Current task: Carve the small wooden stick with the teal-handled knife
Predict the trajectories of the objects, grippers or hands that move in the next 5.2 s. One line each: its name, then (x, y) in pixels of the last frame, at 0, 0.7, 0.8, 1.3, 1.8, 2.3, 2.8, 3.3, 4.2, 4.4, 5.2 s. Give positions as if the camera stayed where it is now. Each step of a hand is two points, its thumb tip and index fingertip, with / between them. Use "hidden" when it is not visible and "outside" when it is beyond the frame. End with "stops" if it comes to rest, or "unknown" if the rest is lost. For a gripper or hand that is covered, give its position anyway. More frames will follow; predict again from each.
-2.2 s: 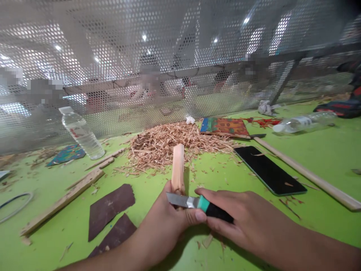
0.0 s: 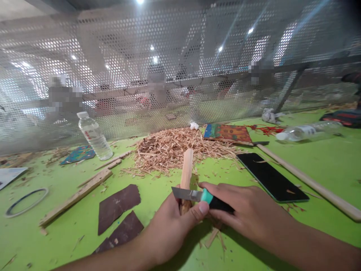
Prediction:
small carved wooden stick: (186, 183) (189, 189) (189, 189) (187, 187) (190, 189) (189, 189) (190, 189) (188, 189) (188, 187) (187, 187) (181, 185)
teal and black handled knife: (205, 197) (207, 216) (207, 210) (205, 201) (206, 204) (205, 205) (205, 208) (206, 213) (206, 218) (205, 216) (210, 181)
left hand: (213, 207)/(200, 205) (226, 243)/(201, 208) (223, 228)/(201, 208) (214, 211)/(200, 206) (217, 218)/(201, 204) (217, 218)/(201, 204) (223, 235)/(204, 203) (225, 241)/(202, 208) (223, 246)/(203, 207) (224, 245)/(204, 208) (206, 197)/(199, 199)
right hand: (210, 208)/(199, 191) (206, 233)/(203, 220) (206, 227)/(204, 217) (211, 212)/(198, 191) (209, 216)/(198, 203) (208, 216)/(197, 199) (205, 222)/(197, 206) (207, 228)/(212, 222) (209, 233)/(200, 220) (209, 228)/(198, 214) (207, 190)/(202, 176)

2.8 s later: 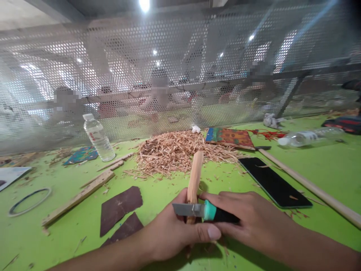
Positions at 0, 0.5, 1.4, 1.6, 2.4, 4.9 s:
small carved wooden stick: (193, 191) (191, 191) (191, 189) (191, 189) (184, 187) (187, 186)
teal and black handled knife: (208, 211) (209, 216) (209, 221) (208, 219) (213, 184) (209, 215)
left hand: (227, 237)/(207, 206) (230, 243)/(205, 211) (227, 248)/(206, 210) (228, 248)/(207, 211) (209, 199)/(202, 201) (218, 238)/(201, 203)
right hand: (207, 224)/(200, 208) (210, 231)/(215, 226) (211, 236)/(203, 223) (212, 231)/(201, 217) (210, 193)/(205, 178) (205, 228)/(207, 224)

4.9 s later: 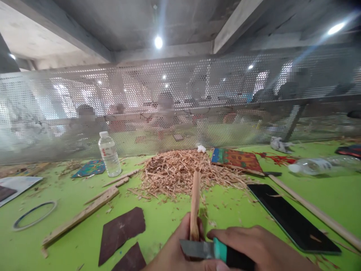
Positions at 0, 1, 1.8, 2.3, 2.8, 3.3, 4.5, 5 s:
small carved wooden stick: (195, 212) (192, 215) (190, 218) (193, 211) (199, 221) (199, 221) (195, 220) (197, 219)
teal and black handled knife: (218, 251) (217, 242) (216, 227) (219, 229) (220, 241) (220, 247) (230, 193) (220, 235)
left hand: outside/(209, 234) (223, 252)/(204, 243) (217, 226)/(204, 238) (219, 233)/(209, 239) (245, 268)/(226, 269) (239, 267)/(214, 269) (224, 234)/(209, 246) (233, 245)/(212, 256)
right hand: (214, 268)/(217, 263) (217, 260)/(206, 228) (214, 239)/(209, 225) (216, 244)/(213, 237) (219, 260)/(215, 250) (222, 267)/(223, 261) (226, 205)/(228, 197) (220, 248)/(232, 250)

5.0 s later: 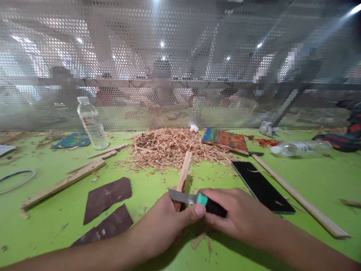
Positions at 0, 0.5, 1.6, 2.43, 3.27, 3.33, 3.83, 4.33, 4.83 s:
small carved wooden stick: (180, 187) hidden (185, 187) (188, 198) (187, 189) (188, 188) (191, 201) (188, 199) (189, 202)
teal and black handled knife: (200, 200) (206, 181) (203, 197) (227, 154) (203, 198) (204, 195) (234, 149) (213, 169) (215, 169)
right hand: (198, 210)/(208, 211) (203, 190)/(203, 182) (200, 211)/(202, 204) (219, 158)/(222, 157) (201, 209)/(198, 198) (201, 208)/(199, 195) (223, 154)/(227, 156) (206, 175)/(216, 182) (206, 175)/(215, 181)

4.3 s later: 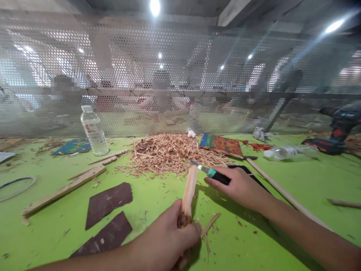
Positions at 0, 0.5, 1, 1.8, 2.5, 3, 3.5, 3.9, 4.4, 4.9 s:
small carved wooden stick: (187, 202) (188, 204) (188, 206) (187, 206) (184, 204) (186, 204) (184, 204) (186, 205) (184, 210) (192, 210)
teal and black handled knife: (210, 172) (212, 173) (213, 175) (205, 195) (225, 158) (205, 189) (215, 167) (208, 178) (200, 202) (224, 157)
left hand: (201, 230)/(196, 221) (208, 235)/(196, 228) (218, 238)/(203, 220) (206, 223)/(200, 222) (200, 218)/(194, 218) (201, 224)/(197, 219) (199, 224)/(196, 221) (204, 233)/(198, 228) (204, 223)/(198, 228) (206, 236)/(198, 228)
right hand: (204, 179)/(213, 185) (204, 178)/(213, 185) (205, 183)/(212, 185) (203, 206)/(215, 203) (219, 161)/(226, 172) (202, 198)/(216, 201) (208, 171)/(222, 183) (204, 180)/(218, 190) (198, 209)/(212, 210) (215, 161)/(223, 173)

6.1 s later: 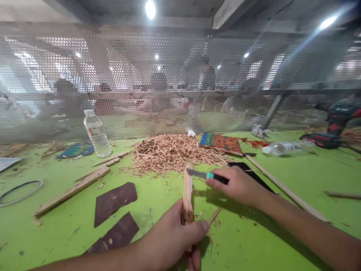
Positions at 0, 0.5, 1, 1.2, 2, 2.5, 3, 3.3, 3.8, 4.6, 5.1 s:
small carved wooden stick: (188, 205) (190, 208) (189, 206) (189, 205) (188, 203) (194, 209) (189, 205) (188, 200) (190, 208) (188, 203) (186, 208)
teal and black handled knife: (209, 176) (205, 195) (214, 167) (206, 192) (206, 208) (216, 163) (210, 180) (204, 204) (222, 156) (204, 212) (201, 200)
left hand: (214, 223)/(206, 216) (212, 228)/(207, 220) (213, 232)/(206, 223) (215, 227)/(208, 218) (211, 234)/(200, 221) (211, 246)/(203, 227) (213, 232)/(205, 218) (213, 228)/(205, 224) (209, 243)/(202, 228) (225, 239)/(202, 223) (221, 230)/(204, 220)
right hand: (205, 181)/(216, 189) (202, 204)/(210, 202) (210, 169)/(220, 180) (201, 198)/(215, 203) (205, 223)/(221, 211) (212, 167)/(229, 177) (206, 187)/(220, 192) (203, 220)/(218, 213) (216, 159)/(229, 170) (203, 227)/(217, 219) (199, 207)/(215, 205)

